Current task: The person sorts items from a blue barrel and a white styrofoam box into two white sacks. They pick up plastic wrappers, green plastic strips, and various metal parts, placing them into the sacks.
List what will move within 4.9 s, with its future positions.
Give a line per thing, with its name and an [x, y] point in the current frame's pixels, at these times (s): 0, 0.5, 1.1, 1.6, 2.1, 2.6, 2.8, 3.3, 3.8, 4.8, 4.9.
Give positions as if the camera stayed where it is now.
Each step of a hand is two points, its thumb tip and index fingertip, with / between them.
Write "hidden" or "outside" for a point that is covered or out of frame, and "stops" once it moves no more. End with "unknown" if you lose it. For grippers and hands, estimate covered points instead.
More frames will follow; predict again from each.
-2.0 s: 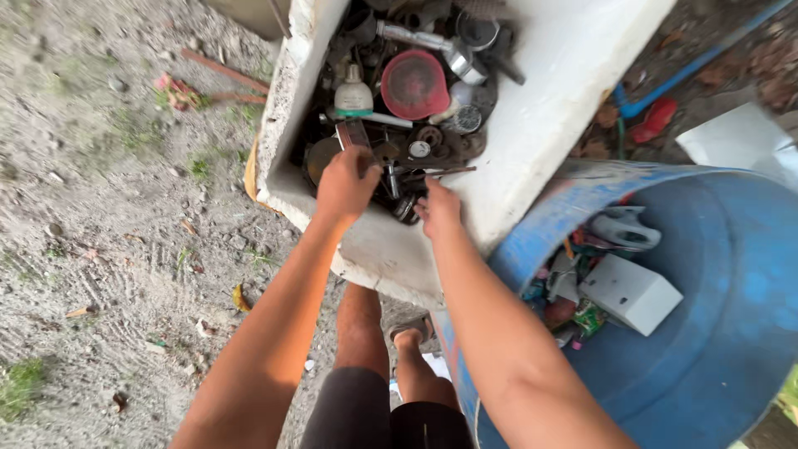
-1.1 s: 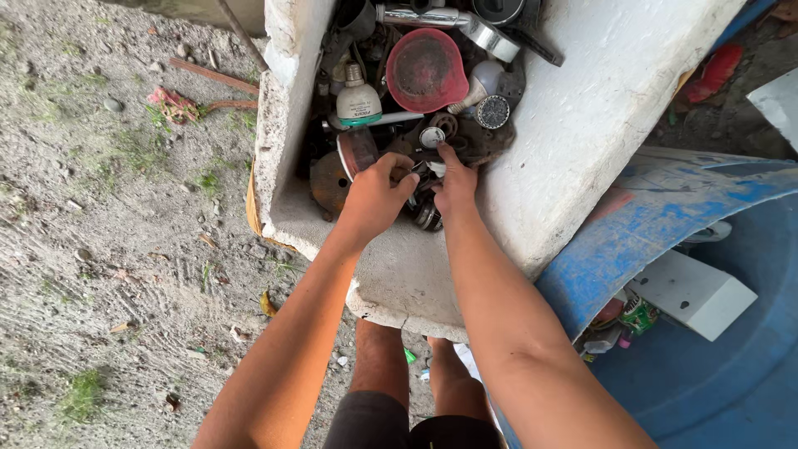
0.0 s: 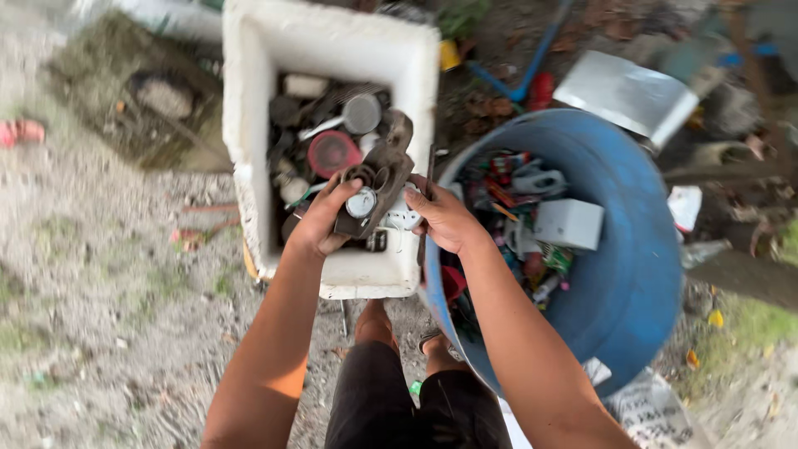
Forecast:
rusty metal housing plate: [378, 175] [538, 285] [749, 416] outside [789, 437] [790, 437] [794, 443] outside outside [745, 418] [744, 422]
small round silver cap: [360, 201] [494, 286] [678, 382] [717, 420] [721, 400] [717, 398] [718, 403] hidden hidden [675, 419] [686, 412]
white plastic mechanism part: [403, 212] [564, 297] outside outside [648, 404] stops
thin rusty rod: [429, 187] [574, 301] outside outside [636, 442] [655, 422] hidden hidden hidden hidden hidden
left hand: [356, 181]/[362, 169] [486, 256]/[488, 238] [669, 356]/[658, 339] [713, 403]/[688, 380] [719, 386]/[697, 368] [718, 388]/[699, 370] [722, 393]/[703, 374] [733, 434]/[722, 402] [726, 416]/[698, 402] [690, 367]/[672, 355] [690, 370]/[672, 357]
right hand: [413, 187]/[400, 180] [583, 276]/[561, 259] outside/[722, 436] outside/[712, 445] [654, 425]/[651, 424] [660, 419]/[659, 418] [689, 430]/[684, 424] outside/[779, 448] outside/[762, 442] [674, 422]/[660, 421] [683, 420]/[665, 414]

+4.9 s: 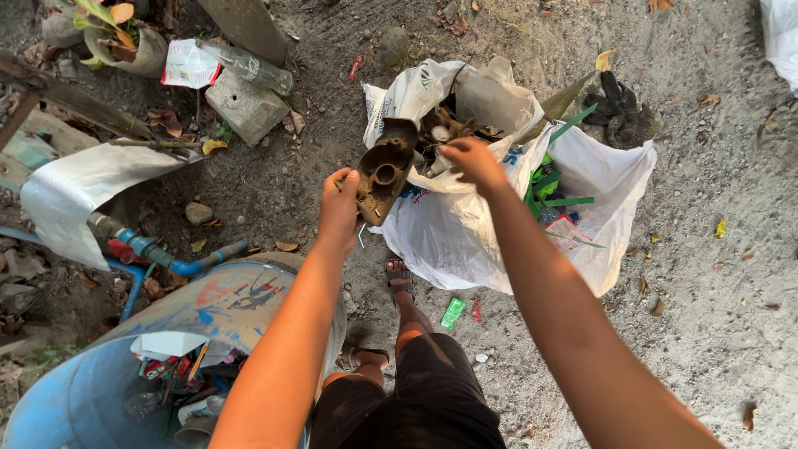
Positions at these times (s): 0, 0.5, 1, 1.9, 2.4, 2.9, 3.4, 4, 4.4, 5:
rusty metal housing plate: [385, 172] [460, 150] [485, 135] hidden hidden hidden hidden hidden hidden hidden
white printed sack of scrap metal: [451, 122] [451, 122] [469, 121] [460, 110] [468, 97] [468, 97] hidden hidden hidden hidden
left hand: [352, 175]/[350, 172] [430, 163]/[430, 166] [417, 133]/[404, 127] [404, 143]/[399, 130] [250, 265]/[281, 238] outside outside [255, 430]/[244, 438] [258, 415]/[243, 431] [264, 412]/[250, 420]
right hand: [443, 149]/[444, 152] [449, 185]/[452, 173] [502, 156]/[496, 156] [454, 145]/[448, 141] [280, 256]/[267, 246] [143, 448]/[156, 432] outside [247, 408]/[246, 391] [246, 404]/[242, 385] [254, 403]/[250, 391]

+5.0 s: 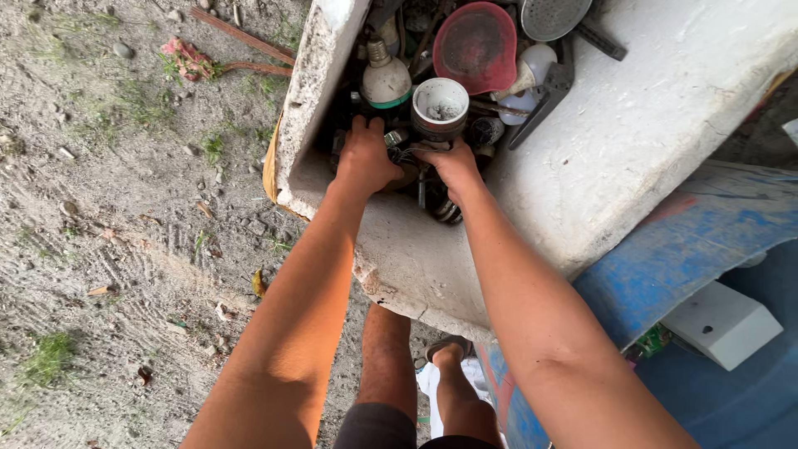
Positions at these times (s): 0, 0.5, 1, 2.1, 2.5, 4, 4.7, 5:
rusty metal disc: [394, 173] [395, 239] hidden hidden hidden hidden hidden hidden
shallow round tin can: [394, 138] [398, 152] [433, 208] [511, 409] [526, 351] hidden hidden hidden
rusty flat metal bar: hidden [435, 157] [510, 205] [720, 393] [648, 325] outside outside outside
chrome tube with black end: [423, 190] [441, 205] [491, 200] outside [693, 439] outside outside outside
thin bent wire: hidden [405, 167] [461, 218] outside outside outside outside outside
left hand: [402, 175]/[380, 128] [398, 196]/[372, 113] [432, 269]/[437, 181] outside/[531, 333] [492, 419]/[519, 349] outside outside outside
right hand: [417, 150]/[429, 133] [418, 164]/[416, 160] [484, 218]/[480, 210] outside/[638, 335] [709, 397]/[668, 345] outside outside outside

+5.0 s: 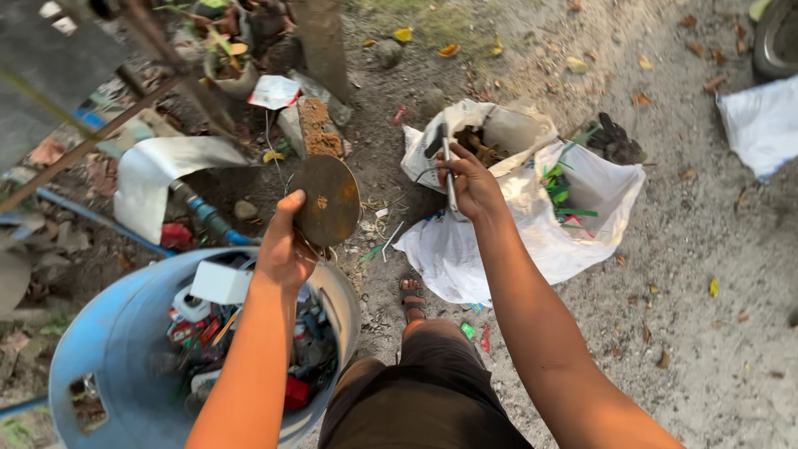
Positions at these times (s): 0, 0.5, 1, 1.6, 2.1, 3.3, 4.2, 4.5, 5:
rusty metal disc: [324, 201] [385, 168] [382, 153] [363, 177] [386, 179] [420, 169] [424, 154] [427, 152] [472, 144]
shallow round tin can: hidden hidden [405, 154] hidden hidden [389, 191] [391, 180] [391, 177] [400, 176]
rusty flat metal bar: [319, 137] [389, 111] [385, 97] [366, 128] [390, 134] [413, 127] [436, 172] [419, 190] [429, 170]
chrome tube with black end: [448, 170] [501, 155] hidden hidden hidden hidden hidden hidden hidden
thin bent wire: [284, 181] [352, 139] [366, 191] [334, 164] [358, 204] [386, 194] [392, 195] [406, 127] [449, 128]
left hand: [296, 195]/[320, 186] [358, 158]/[376, 159] [357, 146]/[377, 149] [340, 166]/[356, 169] [362, 170]/[371, 169] [358, 188]/[402, 172] [409, 187]/[412, 185] [407, 183]/[415, 188] [412, 188]/[407, 176]
right hand: [450, 163]/[448, 145] [509, 147]/[504, 150] [408, 195]/[402, 149] [460, 145]/[458, 147] [516, 117]/[513, 118] [436, 163]/[421, 166] [442, 152]/[431, 150] [444, 152]/[429, 148] [484, 147]/[472, 143]

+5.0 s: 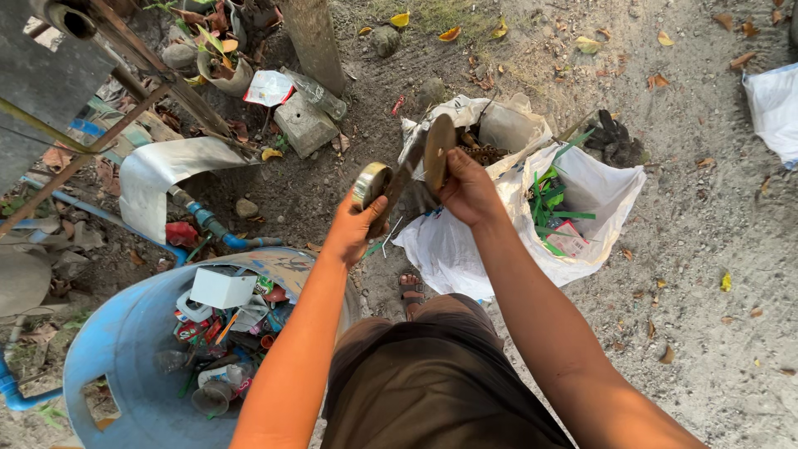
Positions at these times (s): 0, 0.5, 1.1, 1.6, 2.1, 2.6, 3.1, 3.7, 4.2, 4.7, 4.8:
rusty metal disc: [439, 152] [472, 124] [420, 150] [496, 115] [459, 161] stops
shallow round tin can: [370, 186] [375, 193] [338, 171] [355, 173] [378, 176] [391, 194] [386, 184] [363, 175] [365, 168] [349, 168] [344, 167]
rusty flat metal bar: [400, 178] [407, 188] [364, 160] [380, 168] [404, 176] [416, 189] [412, 184] [401, 179] [397, 178] [385, 173] [378, 164]
thin bent wire: [418, 135] [435, 133] [369, 121] [390, 127] [430, 139] [442, 169] [450, 196] [451, 188] [456, 196] [446, 184] [430, 182]
left hand: [382, 198]/[379, 184] [382, 207]/[382, 192] [351, 177]/[357, 177] [362, 180]/[370, 184] [383, 186]/[386, 189] [394, 206]/[391, 181] [390, 195]/[383, 175] [362, 189]/[359, 177] [352, 183]/[350, 158] [342, 184]/[337, 162] [340, 180]/[333, 161]
right hand: [456, 152]/[445, 147] [487, 128]/[472, 125] [440, 148]/[433, 144] [515, 112]/[510, 116] [471, 133]/[465, 127] [443, 179]/[438, 161] [449, 161]/[443, 151] [456, 157]/[451, 150] [457, 162]/[452, 157] [444, 164]/[441, 149] [434, 175]/[434, 162]

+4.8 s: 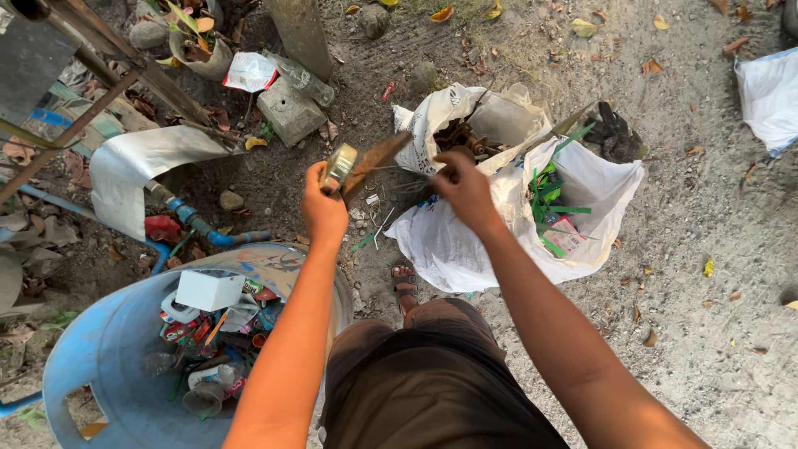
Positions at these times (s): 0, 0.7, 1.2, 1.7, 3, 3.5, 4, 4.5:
shallow round tin can: [338, 168] [322, 185] [319, 188] [353, 169] [456, 169] [481, 155] [467, 142] hidden
rusty flat metal bar: [374, 162] [352, 172] [350, 177] [384, 168] [465, 144] stops
left hand: [334, 183]/[326, 163] [325, 200]/[315, 184] [323, 198]/[316, 187] [357, 178]/[356, 176] [451, 169]/[446, 173] [456, 130]/[445, 118] [435, 96]/[431, 91] [413, 103]/[413, 97]
right hand: [435, 177]/[435, 163] [433, 174]/[431, 166] [500, 124]/[497, 121] [444, 164]/[442, 152] [469, 170]/[468, 171] [488, 157]/[486, 161] [473, 143]/[480, 152] [458, 165]/[460, 168]

